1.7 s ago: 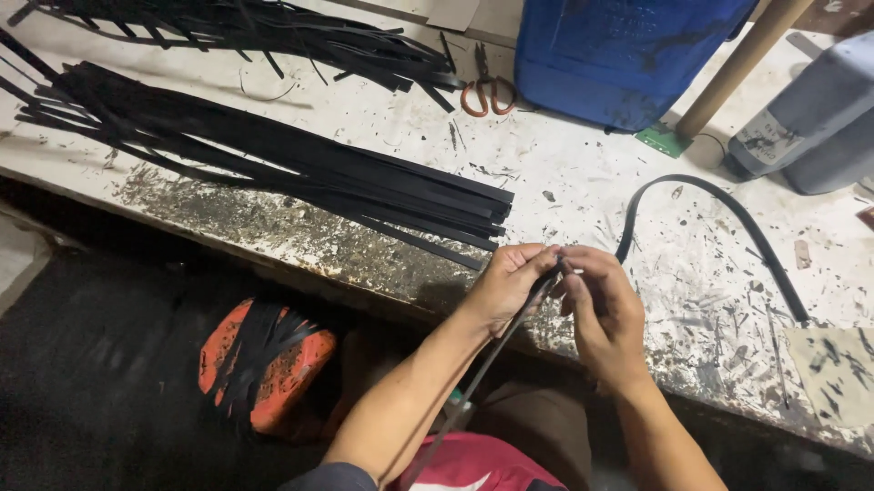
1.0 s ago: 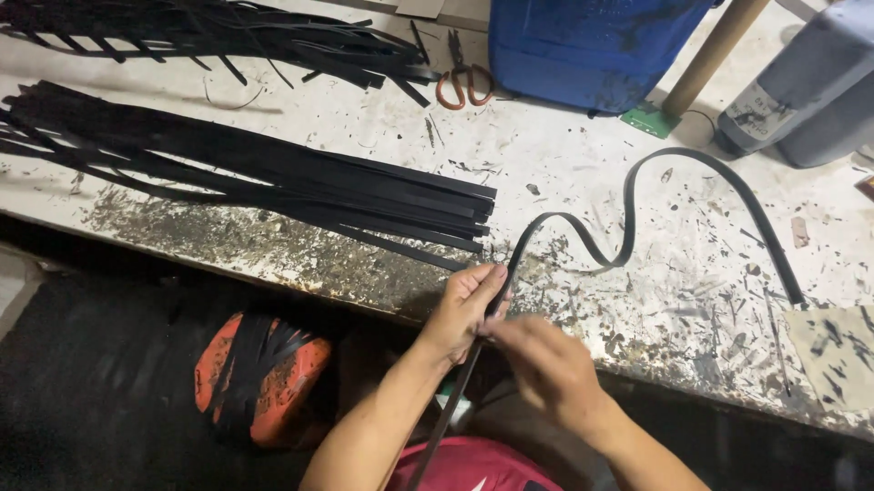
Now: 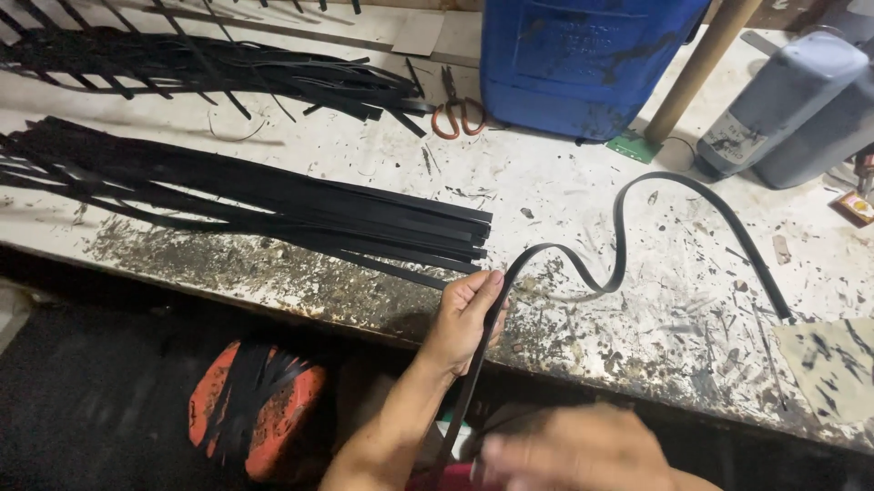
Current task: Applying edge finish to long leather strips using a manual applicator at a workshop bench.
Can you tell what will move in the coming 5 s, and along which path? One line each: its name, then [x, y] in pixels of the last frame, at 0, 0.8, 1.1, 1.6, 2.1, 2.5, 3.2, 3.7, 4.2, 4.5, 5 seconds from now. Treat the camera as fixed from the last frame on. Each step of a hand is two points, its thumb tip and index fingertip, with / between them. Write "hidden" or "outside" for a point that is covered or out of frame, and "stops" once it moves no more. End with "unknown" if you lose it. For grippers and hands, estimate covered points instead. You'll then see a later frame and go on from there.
long black leather strip: [595, 286] [597, 285] [603, 274] [610, 271] [591, 294] [594, 303] [603, 307] [597, 313] [608, 318] [606, 318] [616, 316]
small reddish-brown applicator stick: hidden [521, 277] [541, 272] [548, 262] [485, 315] hidden hidden hidden [531, 299] [521, 314] [528, 279]
left hand: [500, 270]/[505, 305] [491, 268]/[495, 301] [487, 262]/[491, 296] [496, 280]/[500, 312] [488, 286]/[492, 313] [489, 294]/[496, 320] [490, 295]/[494, 324] [491, 299]/[492, 330] [498, 302]/[500, 333] [498, 304]/[505, 326] [493, 306]/[496, 337]
right hand: [506, 428]/[493, 395] [521, 299]/[504, 287] [543, 286]/[540, 256] [513, 261]/[519, 258] [509, 329]/[495, 302] [525, 317]/[499, 294] [526, 309]/[504, 288] [532, 313]/[504, 294] [510, 300]/[512, 287] [497, 319]/[502, 303] [531, 302]/[518, 280]

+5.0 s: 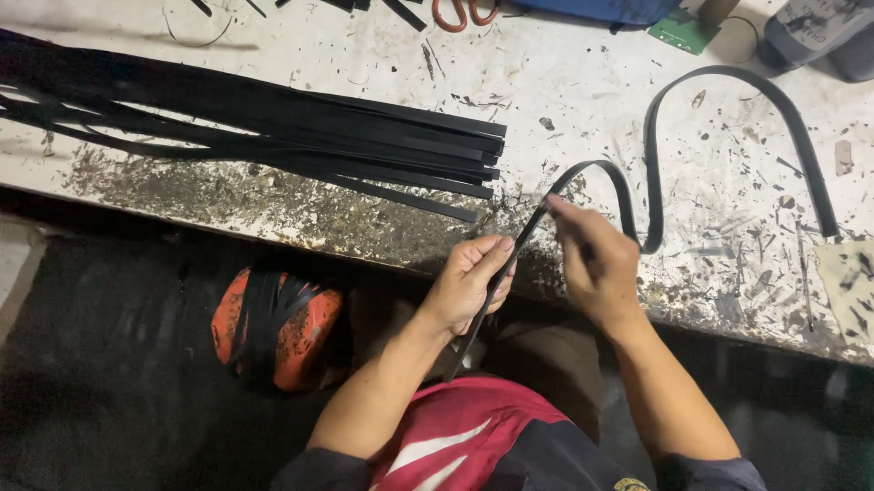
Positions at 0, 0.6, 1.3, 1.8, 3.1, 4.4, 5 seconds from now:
long black leather strip: [651, 247] [644, 248] [661, 254] [673, 258] [692, 261] [702, 272] [712, 272]
small reddish-brown applicator stick: [552, 207] hidden hidden [544, 231] hidden [557, 217] hidden
left hand: [511, 238]/[513, 271] [508, 242]/[514, 267] [520, 239]/[521, 268] [526, 234]/[527, 269] [521, 238]/[521, 269] [530, 236]/[527, 268] [524, 229]/[522, 264]
right hand: [554, 234]/[541, 209] [537, 270]/[512, 257] [553, 254]/[533, 238] [555, 235]/[541, 215] [535, 274]/[515, 262] [557, 230]/[543, 226] [547, 260]/[527, 244]

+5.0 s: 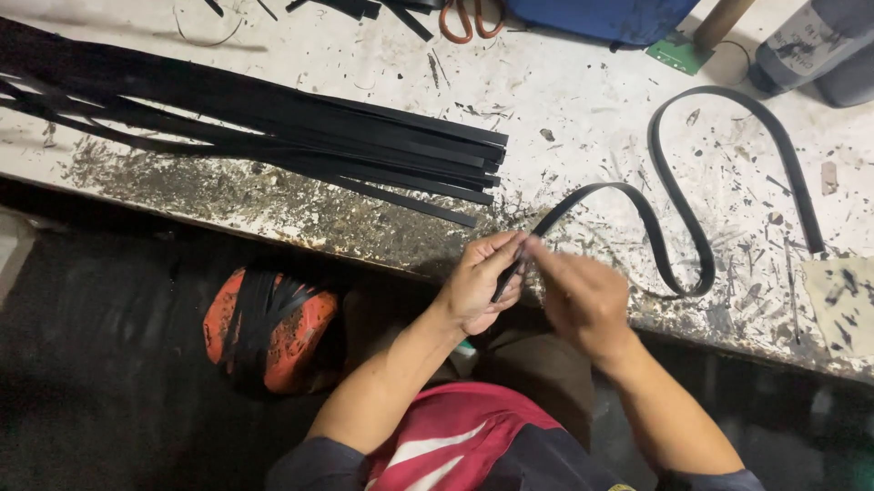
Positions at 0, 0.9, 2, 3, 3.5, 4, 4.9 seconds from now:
long black leather strip: [707, 277] [717, 280] [722, 283] [785, 268] [546, 370] [562, 457] [455, 393]
small reddish-brown applicator stick: hidden hidden hidden [650, 310] [775, 321] [711, 251] hidden
left hand: [526, 231]/[523, 265] [523, 232]/[520, 258] [527, 224]/[526, 260] [570, 305]/[556, 278] [543, 464]/[553, 427] outside [536, 198]/[542, 213]
right hand: [547, 262]/[529, 245] [535, 277]/[518, 261] [534, 310]/[516, 294] [631, 316]/[646, 348] [743, 326]/[742, 353] [678, 261]/[693, 295] [510, 361]/[546, 375]

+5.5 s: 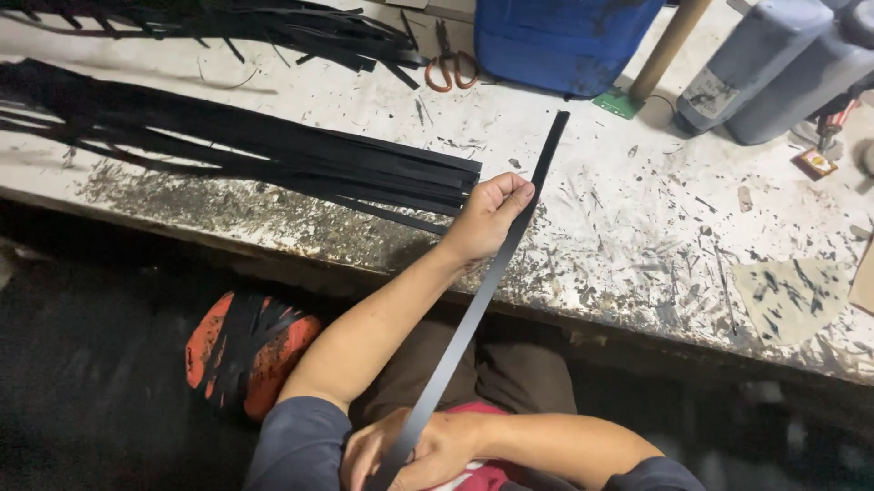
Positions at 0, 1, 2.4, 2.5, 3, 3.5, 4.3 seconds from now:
long black leather strip: [444, 368] [438, 347] [365, 298] [366, 298] [370, 291] [370, 297] [371, 302]
small reddish-brown applicator stick: hidden hidden [501, 206] [502, 205] [514, 194] [506, 219] [542, 180]
left hand: [532, 188]/[533, 203] [532, 216]/[541, 192] [484, 211]/[493, 197] [484, 212]/[495, 199] [492, 214]/[504, 208] [493, 221]/[505, 211] [495, 229]/[507, 213]
right hand: [392, 489]/[352, 490] [524, 349]/[495, 347] [508, 221]/[496, 205] [507, 231]/[494, 216] [517, 223]/[505, 204] [524, 229]/[515, 210] [543, 187]/[538, 172]

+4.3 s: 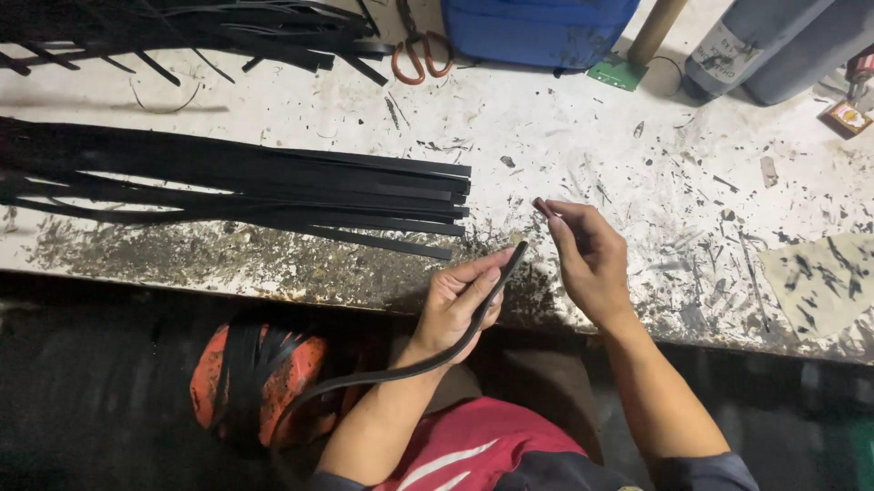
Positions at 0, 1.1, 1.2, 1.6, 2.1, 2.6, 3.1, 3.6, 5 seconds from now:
long black leather strip: [369, 378] [386, 365] [387, 367] [403, 367] [408, 370] [409, 371] [409, 371] [411, 368] [432, 382]
small reddish-brown applicator stick: [546, 211] [553, 213] [559, 208] [494, 282] [507, 270] [520, 257] [534, 244] [520, 257] hidden
left hand: [497, 271]/[509, 251] [505, 260]/[517, 237] [505, 255]/[518, 239] [504, 254]/[514, 238] [506, 263]/[518, 250] [501, 262]/[512, 247] [504, 265]/[516, 251] stops
right hand: [547, 220]/[541, 203] [519, 234]/[526, 219] [532, 220]/[534, 206] [520, 300]/[503, 269] [520, 302]/[505, 278] [523, 301]/[510, 272] [535, 278]/[524, 250] [529, 262]/[511, 240] [537, 271]/[522, 248]

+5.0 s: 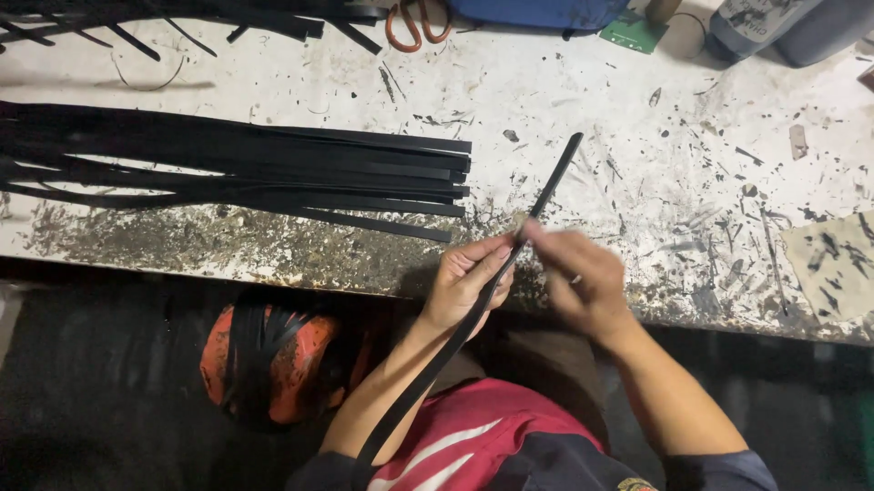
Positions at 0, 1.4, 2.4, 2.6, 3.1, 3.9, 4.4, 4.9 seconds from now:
long black leather strip: [430, 371] [440, 370] [452, 360] [458, 350] [462, 351] [463, 350] [470, 350] [471, 347]
small reddish-brown applicator stick: hidden [490, 281] [521, 225] [546, 199] [539, 224] [531, 235] [526, 243] [549, 226]
left hand: [507, 251]/[518, 236] [509, 244]/[519, 229] [504, 245]/[513, 230] [499, 270]/[507, 258] [503, 267]/[515, 250] [505, 270]/[518, 256] [518, 256]/[530, 247] [512, 272]/[526, 260]
right hand: [541, 255]/[524, 230] [518, 295]/[502, 269] [531, 233]/[521, 221] [550, 206]/[538, 198] [545, 264]/[532, 235] [539, 262]/[521, 237] [539, 245]/[521, 236] [555, 251]/[541, 224]

